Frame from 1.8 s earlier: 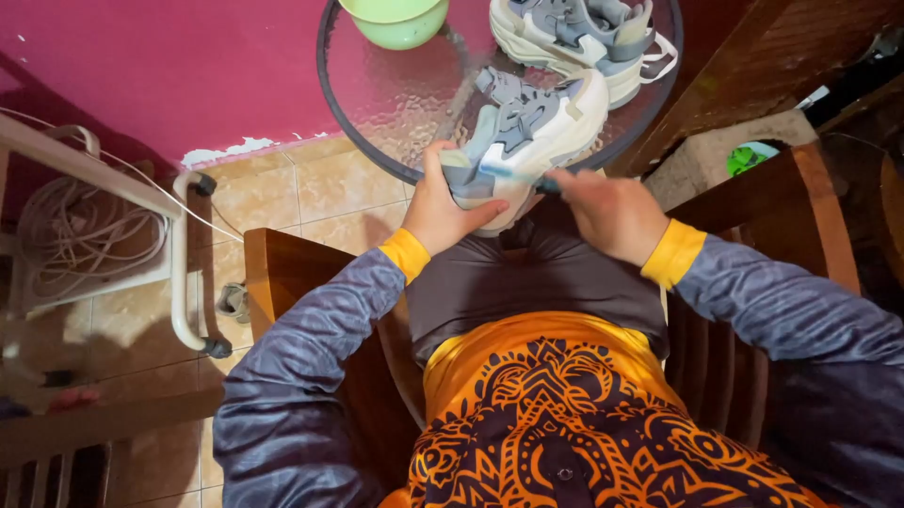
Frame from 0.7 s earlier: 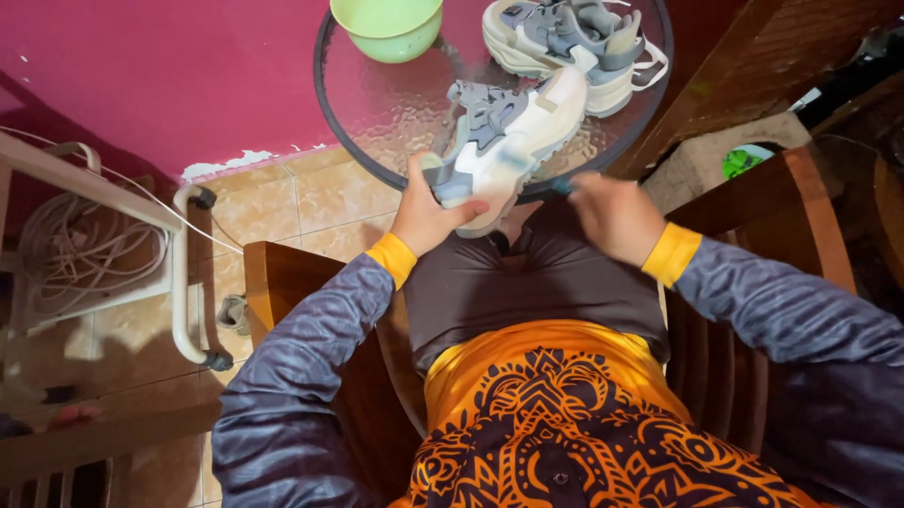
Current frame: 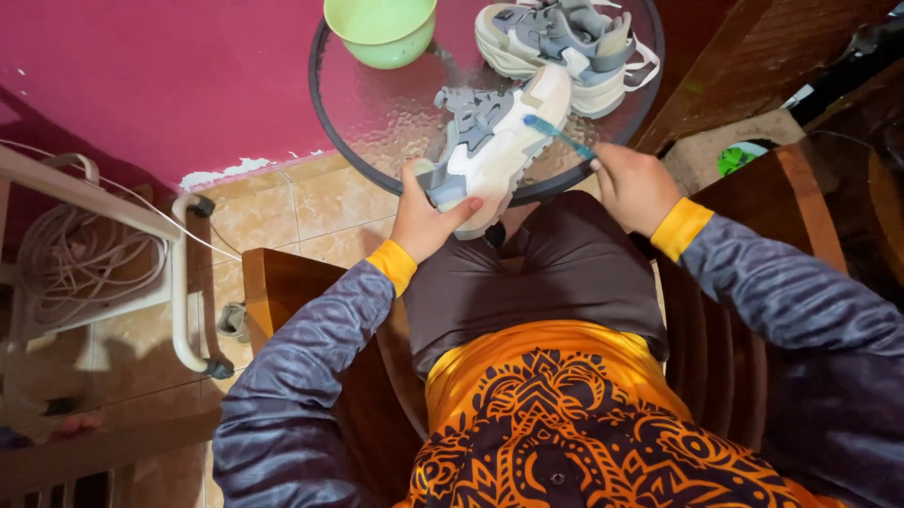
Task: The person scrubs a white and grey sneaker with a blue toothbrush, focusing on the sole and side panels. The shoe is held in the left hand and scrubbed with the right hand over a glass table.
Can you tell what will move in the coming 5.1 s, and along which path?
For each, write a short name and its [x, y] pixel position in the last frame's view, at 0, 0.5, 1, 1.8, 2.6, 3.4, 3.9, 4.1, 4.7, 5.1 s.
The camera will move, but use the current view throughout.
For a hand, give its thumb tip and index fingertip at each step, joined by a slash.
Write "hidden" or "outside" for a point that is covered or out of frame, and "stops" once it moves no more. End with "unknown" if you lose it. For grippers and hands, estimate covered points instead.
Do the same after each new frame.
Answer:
blue toothbrush: [565, 140] [557, 151] [563, 133] [567, 140] [560, 152] [568, 141] [570, 138] [544, 169] [560, 157] [558, 160]
right hand: [600, 168]/[590, 157] [593, 179]/[586, 161] [600, 163]/[592, 158] [597, 167]/[591, 156] [602, 174]/[594, 163] [596, 172]/[592, 161] [596, 175]/[595, 163] [581, 195]/[577, 182] [593, 172]/[586, 156] [595, 175]/[586, 159]

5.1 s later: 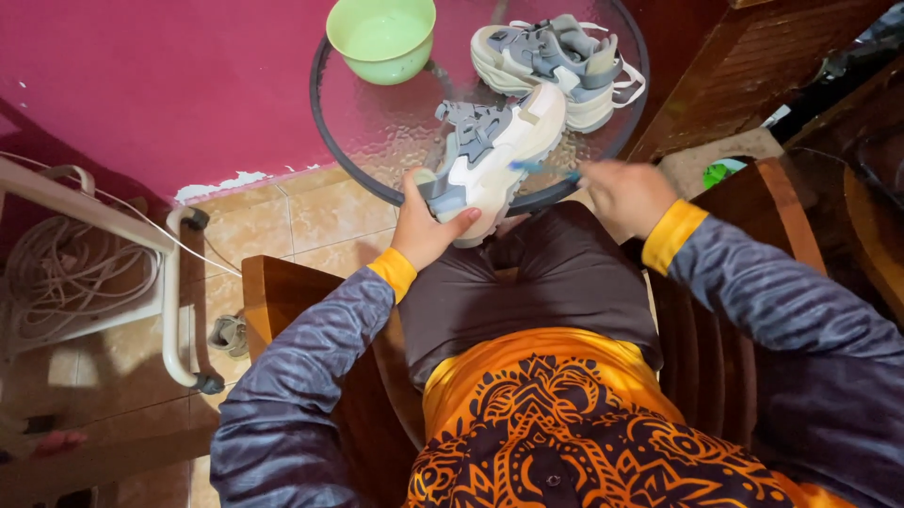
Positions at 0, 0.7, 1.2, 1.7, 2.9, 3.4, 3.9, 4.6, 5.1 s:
white and grey sneaker: [492, 158] [489, 156] [486, 154] [489, 158] [476, 150] stops
blue toothbrush: [552, 171] [565, 160] [580, 137] [546, 181] [566, 151] [585, 129] [552, 166] [545, 174] [540, 176]
left hand: [480, 211]/[428, 174] [477, 207]/[426, 172] [463, 201]/[418, 161] [465, 199]/[405, 135] [448, 187]/[392, 148] [444, 185]/[390, 148] [447, 179]/[390, 153] [464, 196]/[419, 171] [462, 193]/[428, 181]
right hand: [589, 186]/[579, 170] [592, 173]/[593, 163] [605, 159]/[603, 145] [577, 196]/[575, 188] [596, 171]/[596, 164] [611, 153]/[608, 140] [577, 190]/[574, 178] [571, 194]/[570, 187] [570, 198]/[566, 190]

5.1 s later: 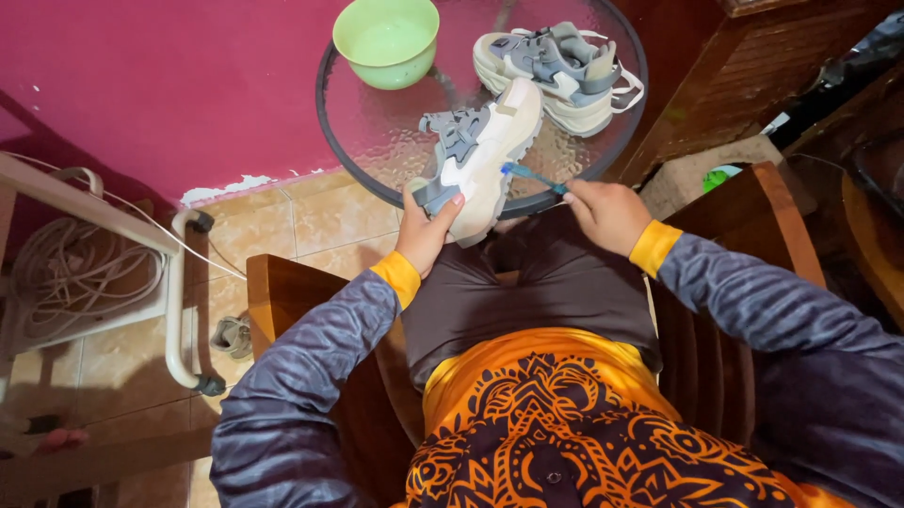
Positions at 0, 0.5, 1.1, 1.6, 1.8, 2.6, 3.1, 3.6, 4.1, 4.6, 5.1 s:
white and grey sneaker: [479, 157] [482, 157] [491, 157] [500, 162] [483, 159] [464, 162] [455, 170] [441, 147] [423, 138] [442, 144] [444, 144]
blue toothbrush: [540, 179] [533, 204] [502, 249] [546, 187] [590, 131] [432, 11] [406, 46] [425, 33] [474, 94] [459, 191] [446, 195]
left hand: [463, 195]/[431, 183] [461, 193]/[431, 180] [466, 194]/[446, 178] [472, 205]/[446, 178] [450, 193]/[425, 167] [429, 216]/[404, 152] [430, 215]/[411, 155] [409, 175]/[383, 145] [388, 137]/[356, 143] [417, 168]/[358, 141] [399, 155]/[384, 139]
right hand: [570, 200]/[565, 193] [566, 217]/[558, 202] [541, 249]/[531, 236] [581, 198]/[569, 183] [616, 152]/[614, 139] [482, 23]/[487, 21] [418, 15]/[422, 22] [443, 13]/[442, 16] [493, 133]/[481, 155] [482, 211]/[472, 195] [487, 192]/[472, 182]

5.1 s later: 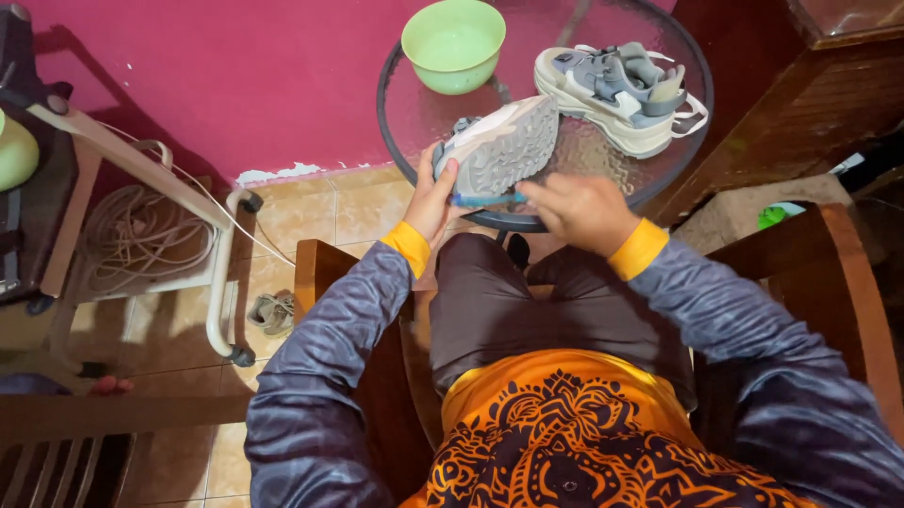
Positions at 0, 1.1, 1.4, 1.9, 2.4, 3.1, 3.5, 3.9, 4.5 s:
white and grey sneaker: [499, 148] [504, 149] [511, 153] [518, 156] [528, 156] [529, 172] stops
blue toothbrush: [494, 199] [510, 180] [521, 191] [540, 186] [543, 190] [532, 192] [547, 184] [528, 206] [536, 217]
left hand: [454, 155]/[440, 138] [462, 158]/[445, 151] [486, 194]/[453, 161] [518, 217]/[468, 166] [528, 224]/[501, 155] [535, 238]/[486, 176] [532, 242]/[491, 178] [529, 243]/[493, 181] [530, 249]/[497, 182]
right hand: [536, 200]/[523, 188] [543, 196]/[527, 179] [539, 217]/[529, 201] [549, 219]/[537, 210] [559, 222]/[551, 211] [566, 210]/[569, 206] [579, 211]/[576, 204] [570, 226]/[565, 218] [574, 233]/[568, 222]

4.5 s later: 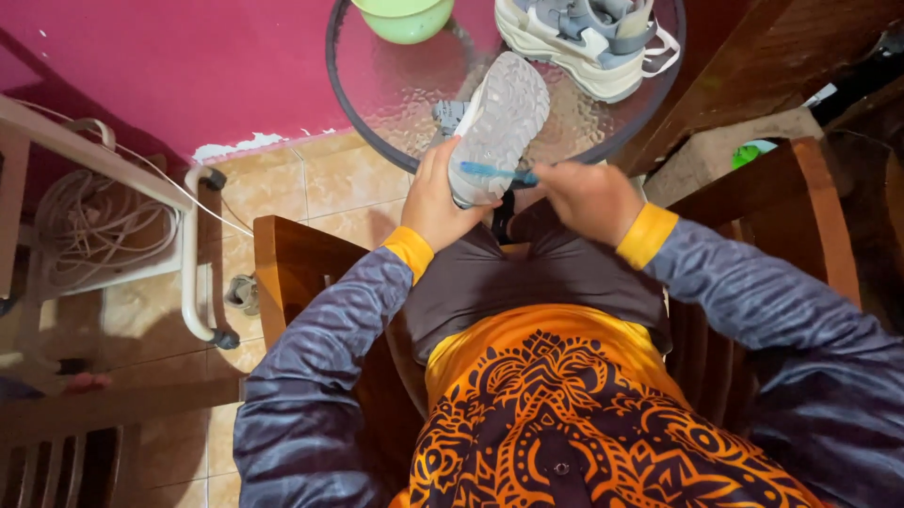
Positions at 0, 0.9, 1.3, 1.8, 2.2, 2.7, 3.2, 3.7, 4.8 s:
blue toothbrush: [503, 174] [512, 193] [540, 159] [507, 212] [542, 162] [543, 163] [540, 162] [563, 136] [550, 156]
right hand: [544, 187]/[537, 176] [546, 209]/[539, 198] [572, 183]/[561, 169] [552, 222]/[540, 213] [573, 186]/[564, 173] [572, 189]/[565, 177] [578, 184]/[572, 172] [595, 168]/[588, 156] [582, 177]/[574, 166]

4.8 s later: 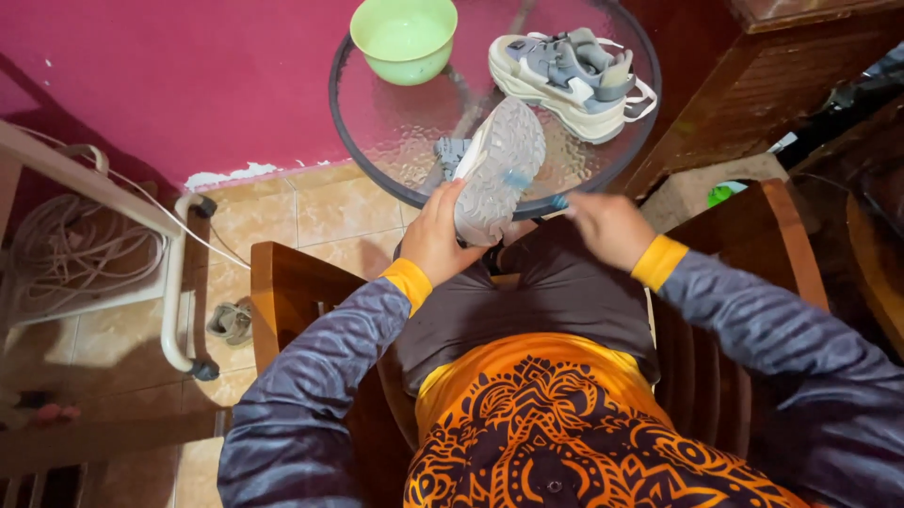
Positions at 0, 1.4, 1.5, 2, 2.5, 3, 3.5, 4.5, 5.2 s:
blue toothbrush: [541, 192] [511, 215] [505, 224] [524, 192] [507, 214] [513, 210] [517, 211] [516, 218] [507, 235]
right hand: [572, 213]/[563, 202] [546, 236]/[536, 220] [548, 239]/[532, 225] [561, 215]/[550, 201] [555, 225]/[545, 214] [553, 226]/[545, 213] [561, 227]/[554, 218] [550, 238]/[543, 227] [546, 250]/[536, 237]

